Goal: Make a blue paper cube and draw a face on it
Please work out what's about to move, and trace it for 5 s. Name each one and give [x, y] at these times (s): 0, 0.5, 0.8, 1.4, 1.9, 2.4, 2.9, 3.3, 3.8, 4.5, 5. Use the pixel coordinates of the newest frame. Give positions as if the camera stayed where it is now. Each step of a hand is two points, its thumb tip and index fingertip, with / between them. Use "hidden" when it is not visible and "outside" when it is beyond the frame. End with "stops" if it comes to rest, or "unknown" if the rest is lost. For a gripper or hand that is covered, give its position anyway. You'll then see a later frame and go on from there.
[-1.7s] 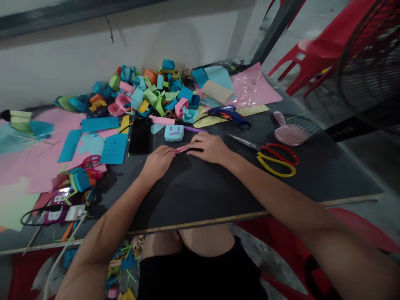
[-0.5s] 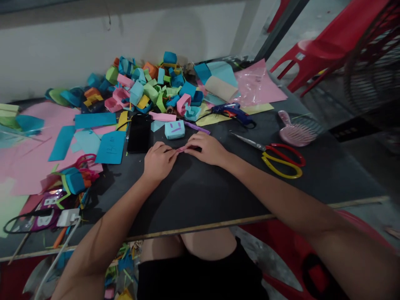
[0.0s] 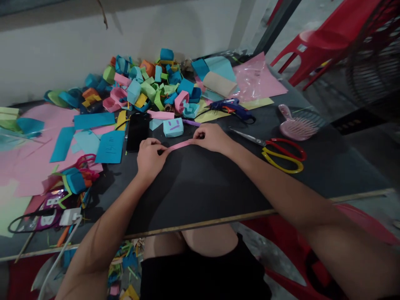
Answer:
right hand: [186, 142]/[194, 143] [188, 140]/[196, 139] [190, 139]/[187, 139] [180, 148]/[178, 149] [180, 145]/[183, 145] [182, 144]/[189, 143] [183, 143]/[195, 143] [195, 126]/[203, 132] [180, 162]/[170, 149] [192, 146]/[191, 148] [190, 145]/[191, 148]

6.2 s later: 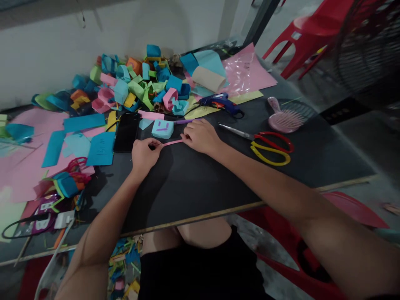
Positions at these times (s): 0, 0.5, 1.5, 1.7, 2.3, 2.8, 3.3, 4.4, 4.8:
pink paper strip: [173, 142] [165, 145] [165, 146] [161, 144] [158, 143] [157, 143] [155, 145] [166, 135] [165, 135]
black smartphone: [127, 133] [127, 133] [127, 133] [127, 133] [127, 133] [127, 133] [127, 133] [134, 133] [132, 139]
left hand: [161, 146]/[161, 146] [161, 147]/[163, 149] [161, 141]/[163, 143] [156, 138]/[159, 139] [164, 144]/[165, 145] [160, 142]/[160, 139] [135, 131]/[142, 134] [147, 133]/[127, 133] [158, 136]/[158, 131]
right hand: [183, 135]/[186, 137] [167, 144]/[167, 142] [163, 150]/[166, 154] [164, 152]/[165, 155] [165, 152]/[167, 156] [165, 153]/[166, 156] [165, 154]/[165, 157] [170, 142]/[170, 146] [169, 145]/[169, 148]

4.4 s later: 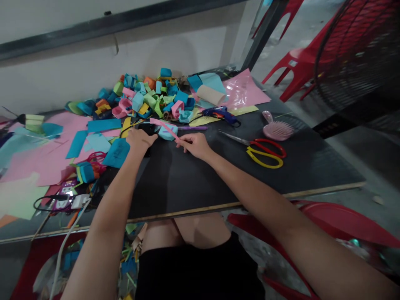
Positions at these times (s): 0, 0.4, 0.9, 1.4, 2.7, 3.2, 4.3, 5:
pink paper strip: [173, 135] [172, 135] [169, 140] [178, 126] [175, 145] [175, 148] [175, 147] [176, 142]
left hand: [157, 135]/[139, 134] [167, 135]/[166, 132] [174, 141]/[175, 145] [138, 128]/[141, 131] [176, 143]/[178, 147] [171, 138]/[173, 145] [174, 140]/[175, 145] [177, 144]/[178, 144]
right hand: [176, 141]/[176, 145] [176, 142]/[175, 146] [172, 149]/[172, 153] [179, 136]/[177, 141] [174, 150]/[175, 153] [173, 154]/[174, 156] [174, 146]/[175, 152] [176, 145]/[175, 148]

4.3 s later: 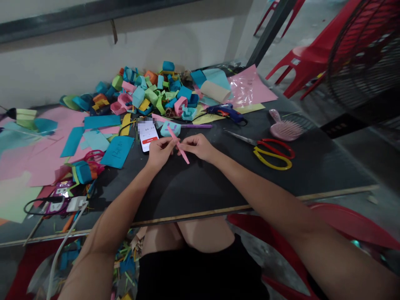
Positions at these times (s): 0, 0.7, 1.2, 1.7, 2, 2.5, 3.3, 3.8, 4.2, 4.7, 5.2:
pink paper strip: [179, 146] [180, 141] [181, 137] [186, 135] [186, 135] [184, 138] [184, 140] [185, 138] [185, 136] [183, 138] [182, 139]
left hand: [178, 139]/[178, 143] [180, 142]/[182, 143] [185, 146]/[185, 144] [182, 144]/[182, 139] [183, 145]/[183, 143] [182, 146]/[180, 147] [180, 144]/[183, 142] stops
right hand: [178, 145]/[178, 151] [180, 143]/[178, 146] [180, 141]/[182, 137] [183, 135]/[183, 133] [183, 135]/[183, 132] [181, 138]/[181, 136] [183, 141]/[183, 136] [184, 137]/[185, 135] [186, 133]/[186, 133] [184, 134]/[183, 136] [184, 137]/[182, 137]

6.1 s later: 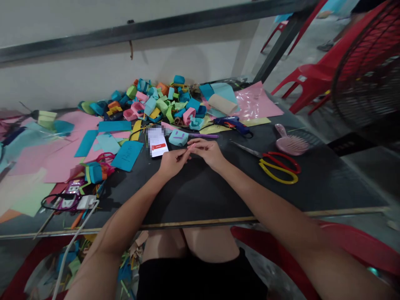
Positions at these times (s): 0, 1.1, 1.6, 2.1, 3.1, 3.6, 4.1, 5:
left hand: [192, 153]/[191, 160] [188, 149]/[182, 148] [187, 146]/[183, 146] [182, 147]/[182, 144] [183, 145]/[184, 141] [185, 145]/[187, 154] [190, 155]/[192, 155] [189, 155]/[191, 162]
right hand: [189, 150]/[188, 148] [192, 149]/[191, 140] [190, 147]/[191, 135] [189, 150]/[191, 138] [187, 157]/[183, 156] [187, 154]/[186, 157] [187, 152]/[183, 154] [188, 152]/[190, 153]

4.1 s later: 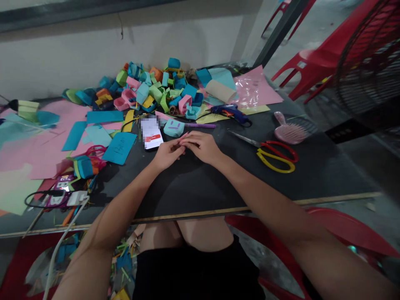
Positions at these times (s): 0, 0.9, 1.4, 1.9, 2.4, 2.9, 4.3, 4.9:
pink paper strip: [183, 139] [189, 136] [187, 133] [185, 130] [189, 130] [177, 131] [183, 131] [186, 132]
right hand: [182, 143]/[178, 146] [183, 143]/[185, 144] [182, 140]/[189, 141] [184, 142]/[182, 138] [186, 139]/[188, 140] [188, 138]/[188, 140] [186, 141]/[183, 141] [185, 140]/[184, 141]

